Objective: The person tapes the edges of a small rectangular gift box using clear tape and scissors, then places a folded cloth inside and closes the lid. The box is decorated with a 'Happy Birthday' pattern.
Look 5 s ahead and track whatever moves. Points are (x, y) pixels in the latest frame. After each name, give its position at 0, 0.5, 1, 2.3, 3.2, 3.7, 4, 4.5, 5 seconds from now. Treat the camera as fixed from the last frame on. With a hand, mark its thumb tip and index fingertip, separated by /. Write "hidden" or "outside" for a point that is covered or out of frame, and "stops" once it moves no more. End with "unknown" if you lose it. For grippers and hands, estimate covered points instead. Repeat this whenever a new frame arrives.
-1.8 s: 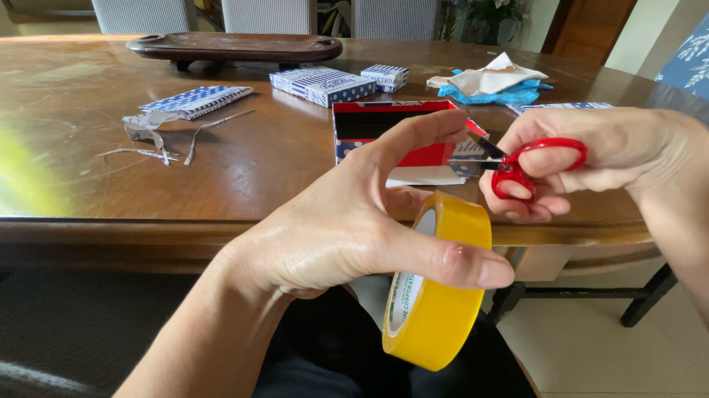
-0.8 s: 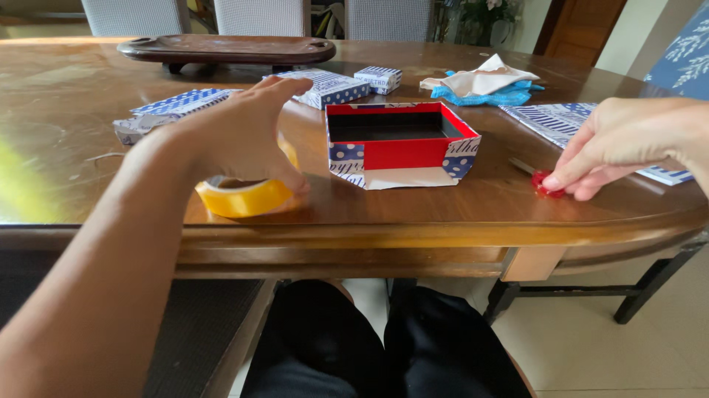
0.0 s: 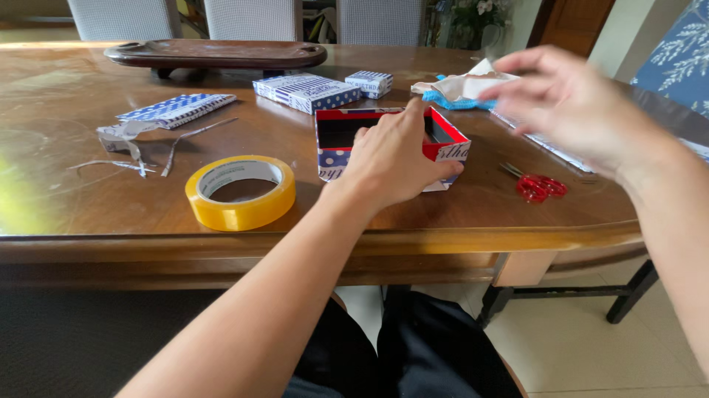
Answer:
yellowish roll of clear tape: (240, 192) (240, 192) (240, 192) (240, 192) (240, 192) (240, 192) (240, 192) (259, 193) (364, 177)
red box partly wrapped in birthday paper: (390, 146) (393, 149) (393, 151) (393, 150) (390, 150) (390, 151) (389, 148) (392, 164) (392, 164)
left hand: (454, 171)/(422, 118) (440, 149)/(431, 143) (436, 150)/(439, 145) (436, 150)/(439, 145) (443, 153)/(443, 137) (446, 159)/(440, 155) (444, 159)/(434, 153) (283, 228)/(265, 130) (394, 198)/(352, 99)
right hand: (493, 108)/(493, 67) (464, 145)/(464, 96) (488, 111)/(481, 112) (456, 165)/(472, 117) (462, 159)/(461, 132) (462, 163)/(461, 138) (458, 169)/(458, 154) (415, 160)/(404, 131) (440, 107)/(408, 114)

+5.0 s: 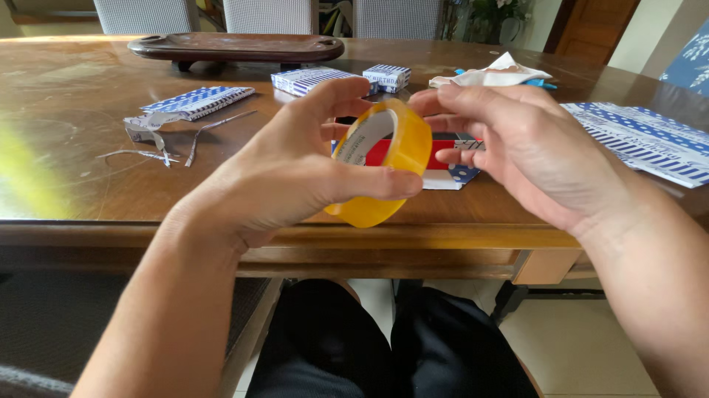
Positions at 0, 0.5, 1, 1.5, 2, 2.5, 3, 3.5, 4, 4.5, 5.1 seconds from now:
yellowish roll of clear tape: (378, 164) (425, 189) (437, 195) (439, 218) (432, 219) (396, 244) (394, 242) (385, 247) (301, 192) (239, 187) (239, 187)
small red-handled scissors: (556, 183) (556, 183) (556, 183) (556, 183) (553, 182) (503, 156) (480, 147) (484, 151) (516, 169) (545, 184) (545, 184)
red box partly wrapped in birthday paper: (427, 147) (427, 147) (427, 147) (427, 147) (427, 147) (427, 147) (427, 147) (427, 147) (427, 147) (427, 147) (398, 149)
left hand: (406, 185)/(365, 89) (479, 193)/(415, 159) (475, 155)/(427, 111) (497, 205)/(447, 92) (481, 196)/(438, 101) (452, 259)/(451, 110) (440, 263)/(436, 103) (437, 280)/(452, 107) (352, 215)/(357, 68) (383, 165)/(370, 41) (342, 144)/(352, 134)
right hand: (454, 97)/(421, 105) (463, 81)/(452, 85) (462, 74)/(452, 87) (513, 106)/(510, 103) (563, 182)/(570, 178) (515, 158)/(489, 188) (498, 146)/(470, 172) (490, 167)/(483, 178) (522, 181)/(509, 175) (488, 78)/(474, 81) (403, 137)/(407, 97)

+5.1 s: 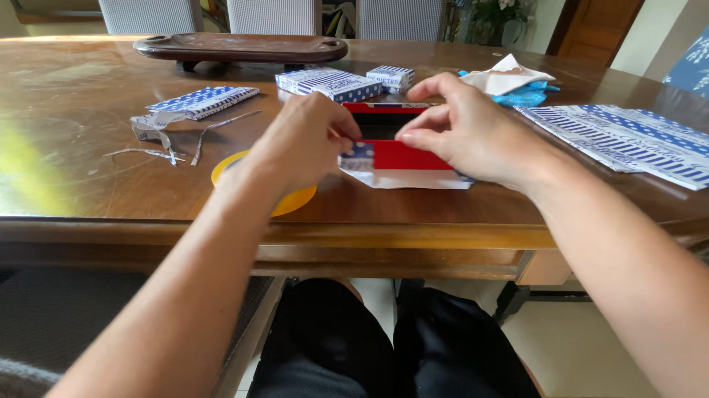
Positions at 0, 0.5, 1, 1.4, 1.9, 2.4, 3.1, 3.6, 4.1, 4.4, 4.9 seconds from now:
left hand: (346, 141)/(356, 131) (363, 153)/(360, 126) (359, 153)/(358, 126) (360, 158)/(358, 126) (359, 154)/(359, 124) (360, 157)/(357, 125) (361, 159)/(360, 114) (358, 163)/(358, 143) (360, 167)/(359, 148) (356, 166)/(352, 148) (354, 162)/(354, 134)
right hand: (407, 135)/(412, 94) (387, 147)/(403, 97) (412, 137)/(388, 136) (393, 134)/(378, 139) (375, 155)/(379, 144) (376, 150)/(381, 135) (381, 153)/(376, 144) (378, 153)/(372, 150) (380, 153)/(373, 149) (375, 149)/(371, 147) (374, 149)/(364, 136)

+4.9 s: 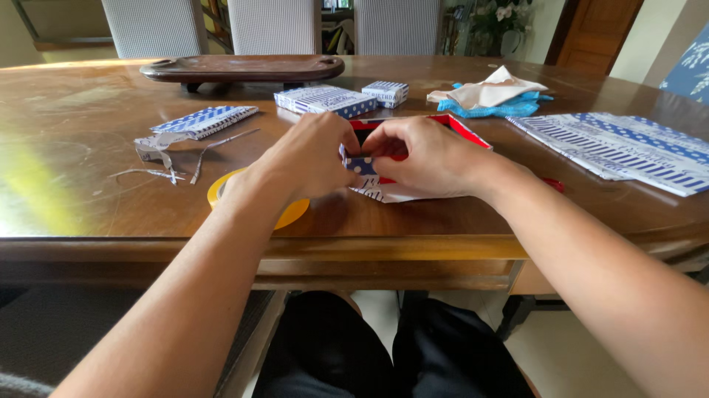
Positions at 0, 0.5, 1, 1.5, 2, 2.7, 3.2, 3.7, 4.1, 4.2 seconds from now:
red box partly wrapped in birthday paper: (409, 157) (409, 156) (417, 160) (413, 157) (410, 151) (407, 145) (406, 136) (408, 132) (406, 139) (403, 149)
left hand: (354, 179)/(354, 153) (349, 166)/(358, 166) (377, 200)/(372, 185) (378, 199)/(372, 193) (371, 193)/(365, 186) (372, 188)/(366, 174) (358, 143)/(356, 108) (369, 130)/(370, 115) (368, 140)/(375, 126) (365, 154)/(374, 143)
right hand: (373, 167)/(363, 154) (374, 161)/(370, 165) (495, 157)/(487, 146) (489, 195)/(475, 180) (471, 189)/(461, 183) (463, 156)/(460, 159) (459, 131)/(448, 117) (457, 122)/(445, 121) (454, 136)/(440, 131) (455, 155)/(441, 149)

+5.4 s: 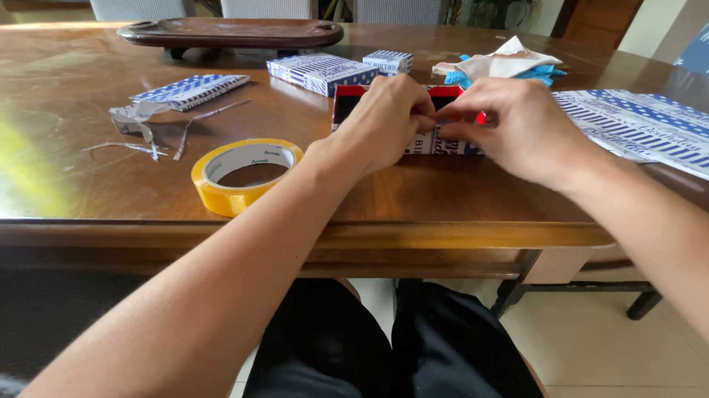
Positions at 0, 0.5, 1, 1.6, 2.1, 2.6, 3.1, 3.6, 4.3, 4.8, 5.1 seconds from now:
yellowish roll of clear tape: (248, 177) (248, 177) (248, 177) (248, 177) (273, 166) (396, 161) (416, 187) (460, 212) (442, 217) (435, 214) (306, 172)
small red-handled scissors: (556, 177) (556, 177) (556, 177) (556, 177) (556, 177) (556, 177) (556, 177) (556, 177) (573, 135) (538, 126) (549, 146)
left hand: (418, 120)/(429, 119) (377, 141)/(364, 102) (381, 147)/(386, 130) (384, 142)/(383, 126) (321, 184)/(293, 90) (430, 189)/(387, 44) (470, 152)/(410, 93) (514, 191)/(478, 85) (496, 206)/(490, 71) (497, 226)/(500, 64) (362, 188)/(368, 58)
right hand: (449, 136)/(443, 115) (440, 137)/(434, 135) (440, 134)/(437, 134) (412, 129)/(408, 130) (429, 93)/(415, 78) (466, 66)/(440, 81) (485, 51)/(479, 31) (552, 84)/(542, 78) (564, 151)/(545, 169) (535, 148)/(531, 166) (545, 163)/(532, 157)

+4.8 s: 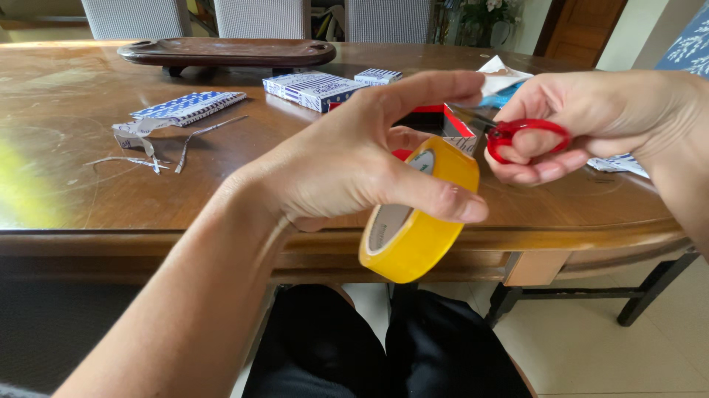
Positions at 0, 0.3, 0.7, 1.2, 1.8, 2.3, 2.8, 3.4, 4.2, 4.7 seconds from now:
yellowish roll of clear tape: (420, 210) (303, 178) (249, 181) stops
small red-handled scissors: (510, 134) (526, 153) (548, 177) (548, 177) (548, 177) (548, 177) (548, 177) (548, 177) hidden hidden
red box partly wrapped in birthday paper: (421, 129) (421, 129) (421, 129) (400, 135) (402, 132) (397, 132) (397, 135) stops
left hand: (473, 219)/(477, 80) (355, 193)/(360, 74) (393, 150)/(392, 15) (399, 185)/(395, 150) (394, 138)/(391, 127) (421, 147)/(430, 129) (419, 143)/(423, 137) (419, 142)/(424, 137) (421, 147)/(422, 136) (424, 146)/(420, 130)
right hand: (513, 155)/(511, 171) (526, 169)/(515, 164) (519, 103)/(506, 112) (475, 136)/(469, 88) (450, 140)/(461, 87) (452, 136)/(454, 92) (472, 123)/(456, 128) (451, 133)/(450, 136) (439, 149)/(445, 96) (443, 156)/(444, 141)

